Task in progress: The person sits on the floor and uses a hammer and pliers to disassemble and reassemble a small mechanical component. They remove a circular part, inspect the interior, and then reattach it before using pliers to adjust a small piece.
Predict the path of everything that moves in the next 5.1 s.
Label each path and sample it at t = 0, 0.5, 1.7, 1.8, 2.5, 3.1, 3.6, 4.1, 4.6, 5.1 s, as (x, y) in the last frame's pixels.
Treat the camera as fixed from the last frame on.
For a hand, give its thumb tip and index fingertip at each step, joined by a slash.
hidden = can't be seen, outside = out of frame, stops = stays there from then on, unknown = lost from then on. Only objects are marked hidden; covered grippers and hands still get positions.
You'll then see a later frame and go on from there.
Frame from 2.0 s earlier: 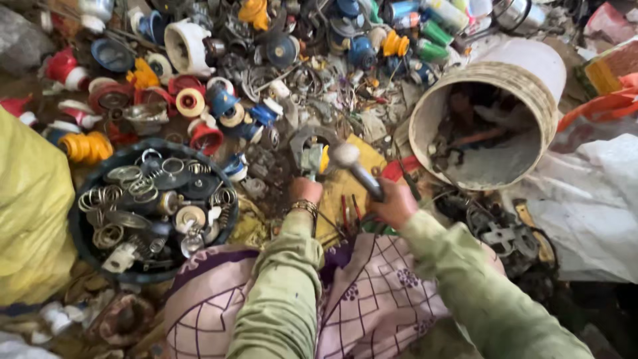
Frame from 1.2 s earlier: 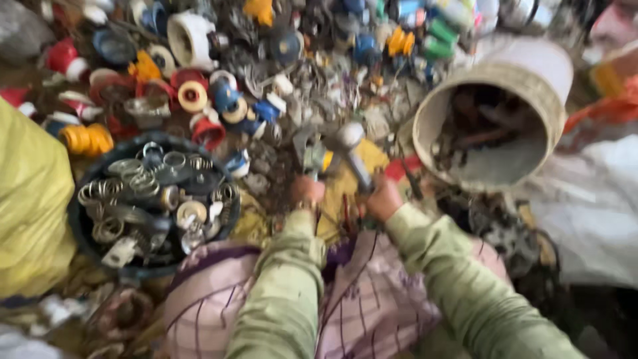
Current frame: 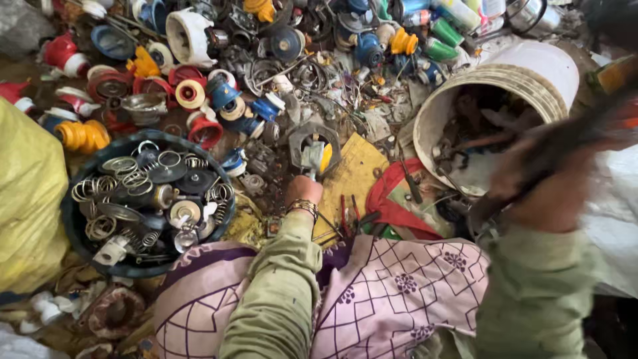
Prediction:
small sledge hammer: (563, 140) (323, 161) (467, 111) (579, 98) (394, 150) (335, 162) (528, 104) (371, 166) (373, 207) (367, 211)
grey metal gas regulator body: (312, 157) (304, 159) (313, 158) (312, 157) (311, 155) (307, 154) (308, 155) (264, 160) (286, 169) (302, 192)
yellow round regulator cap: (326, 157) (325, 152) (324, 158) (324, 158) (323, 153) (324, 153) (325, 153) (307, 74) stops
left hand: (315, 181)/(311, 184) (313, 183)/(309, 186) (314, 181)/(311, 185) (314, 180)/(311, 184) (316, 181)/(312, 183) (314, 180)/(310, 183) (312, 182)/(308, 185) (289, 179)/(286, 185) (304, 186)/(300, 194) (308, 215)/(294, 224)
right hand: (544, 144)/(518, 148) (325, 176)/(340, 198) (436, 164)/(439, 158) (496, 147)/(488, 137) (394, 178)/(395, 179) (339, 168)/(352, 182) (497, 154)/(466, 155) (358, 172)/(360, 193) (359, 214)/(365, 221) (371, 197)/(373, 201)

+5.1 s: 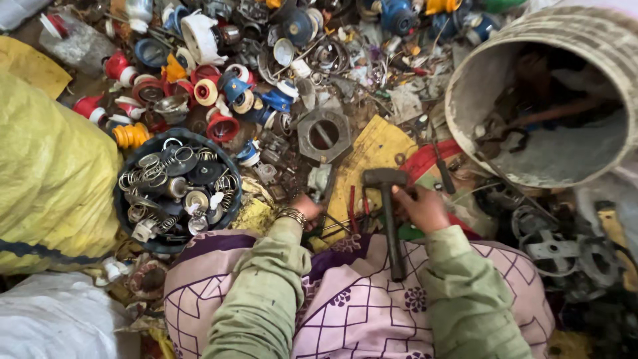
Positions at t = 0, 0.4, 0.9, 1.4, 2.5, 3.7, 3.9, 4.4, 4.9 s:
yellow round regulator cap: (284, 52) (284, 52) (300, 35) (322, 50) (373, 187) (374, 191) (375, 192) (358, 195) hidden
left hand: (331, 205)/(318, 213) (303, 139)/(288, 140) (288, 64)/(277, 52) (277, 73)/(269, 64) (334, 210)/(335, 200) (342, 217)/(344, 207) (344, 218)/(349, 210) (354, 216)/(351, 209) outside
right hand: (390, 189)/(397, 193) (377, 205)/(384, 205) (375, 199)/(374, 204) (371, 202)/(369, 209) (378, 223)/(370, 214) (384, 216)/(372, 214) (387, 215)/(374, 212) (388, 198)/(376, 195) (389, 182)/(377, 182)

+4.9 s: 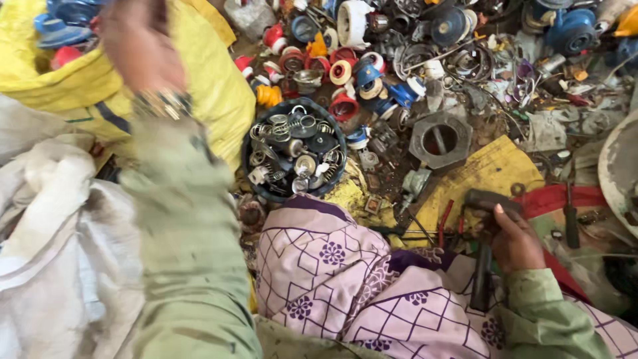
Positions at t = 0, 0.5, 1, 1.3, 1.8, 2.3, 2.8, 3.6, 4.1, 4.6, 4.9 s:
grey metal gas regulator body: (415, 182) (415, 182) (410, 186) (407, 189) (477, 242) (467, 244) (481, 259) (476, 245) (467, 246) (469, 247) (473, 241)
black rubber diaphragm disc: hidden hidden hidden (412, 191) (478, 244) (477, 242) (494, 263) (484, 240) (475, 243) (476, 243) (479, 236)
left hand: outside (368, 125)/(370, 123) (417, 202)/(401, 171) (409, 198)/(397, 174) (468, 243)/(477, 214) (473, 226)/(472, 218) (479, 266)/(490, 256) (474, 260)/(482, 247) (472, 261)/(480, 246) (471, 255)/(485, 244) (468, 259)/(475, 252)
right hand: (500, 209)/(486, 205) (500, 214)/(490, 211) (482, 223)/(467, 218) (477, 226)/(463, 220) (521, 221)/(469, 208) (516, 225)/(467, 219) (526, 227)/(479, 229) (517, 225)/(477, 222) (502, 222)/(465, 230) (499, 224)/(465, 230) (509, 225)/(472, 226)

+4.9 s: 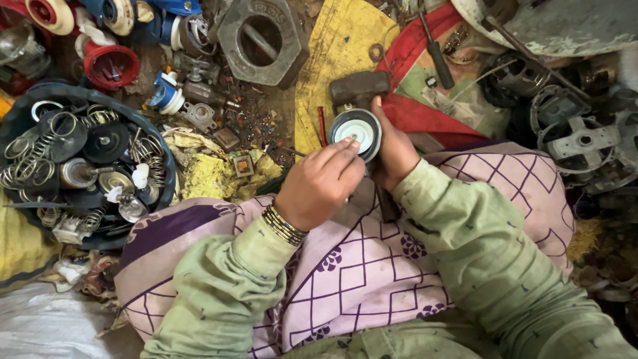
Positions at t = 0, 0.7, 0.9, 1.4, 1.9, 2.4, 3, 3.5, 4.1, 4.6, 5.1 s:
grey metal gas regulator body: (356, 138) (380, 129) (381, 131) (380, 138) (376, 143) (355, 151) (349, 149) (353, 151) (365, 150) (376, 151) (381, 150)
black rubber diaphragm disc: (355, 136) (301, 115) (313, 122) (325, 129) (319, 132) (334, 161) (332, 153) (337, 158) (304, 170) (317, 136) (324, 135)
left hand: (353, 175)/(355, 163) (269, 118)/(263, 108) (281, 125)/(275, 113) (292, 129)/(293, 118) (308, 124)/(296, 102) (357, 160)/(341, 148) (347, 160)/(335, 133) (348, 160)/(337, 133) (313, 127)/(314, 125) (307, 131)/(306, 113) (315, 146)/(314, 113)
right hand: (380, 100)/(347, 122) (400, 89)/(365, 103) (400, 86)/(361, 104) (398, 92)/(371, 111) (391, 101)/(360, 117) (378, 107)/(345, 129) (375, 108)/(343, 128) (375, 108)/(341, 129) (388, 104)/(348, 127) (400, 100)/(355, 144) (406, 98)/(361, 138)

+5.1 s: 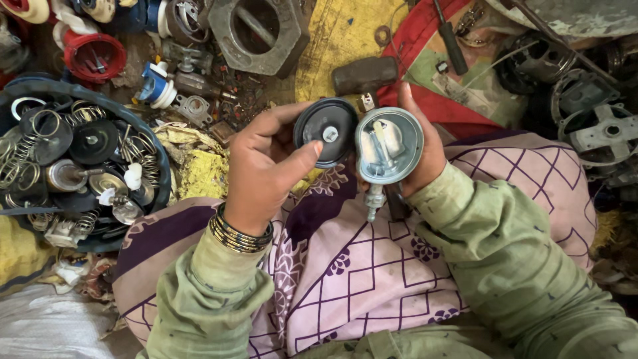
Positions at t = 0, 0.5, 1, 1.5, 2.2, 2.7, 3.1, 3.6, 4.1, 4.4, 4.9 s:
grey metal gas regulator body: (388, 146) (389, 148) (389, 146) (389, 139) (388, 139) (397, 133) (435, 95) (466, 75) (472, 71) (464, 71) (461, 74)
black rubber diaphragm disc: (327, 133) (324, 136) (308, 136) (312, 125) (308, 141) (272, 115) (69, 78) outside outside (5, 157) (28, 194)
left hand: (317, 146)/(315, 109) (334, 148)/(320, 109) (316, 133)/(302, 110) (298, 123)/(298, 93) (309, 128)/(292, 103) (263, 101)/(252, 82) (101, 84)/(64, 53) (64, 95)/outside (34, 141)/(26, 137) (56, 158)/(25, 163) (24, 135)/outside
right hand: (415, 88)/(367, 133) (415, 91)/(365, 132) (413, 89)/(365, 128) (412, 86)/(368, 121) (412, 85)/(366, 123) (429, 77)/(390, 100) (475, 54)/(422, 74) (501, 44)/(446, 61) (507, 45)/(456, 51) (499, 44)/(452, 56) (498, 44)/(448, 58)

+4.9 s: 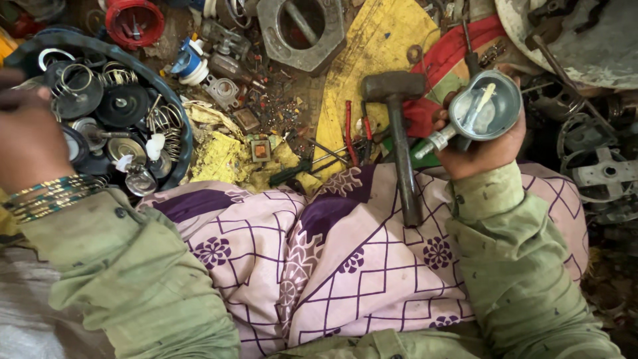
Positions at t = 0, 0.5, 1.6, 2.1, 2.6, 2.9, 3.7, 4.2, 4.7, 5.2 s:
grey metal gas regulator body: (484, 107) (472, 110) (440, 132) (415, 147) (360, 138) (361, 143) (334, 145) (347, 143) (345, 132) (346, 126)
small round translucent piece: hidden hidden (310, 110) (294, 121) (294, 121) (294, 121) (294, 121) (294, 121) hidden hidden
left hand: (46, 91)/(23, 72) (355, 130)/(355, 125) (306, 99)/(304, 90) (280, 106)/(279, 97) (347, 143)/(343, 118) (342, 152)/(347, 114) (309, 123)/(350, 126) (333, 119)/(341, 117) (346, 129)/(316, 117) (352, 140)/(318, 115)
right hand: (522, 86)/(476, 90) (511, 88)/(468, 84) (481, 95)/(437, 103) (453, 101)/(414, 111) (418, 116)/(365, 114) (432, 118)/(373, 118) (433, 116)/(375, 134) (394, 136)/(374, 125) (372, 153)/(374, 120) (361, 165)/(380, 114)

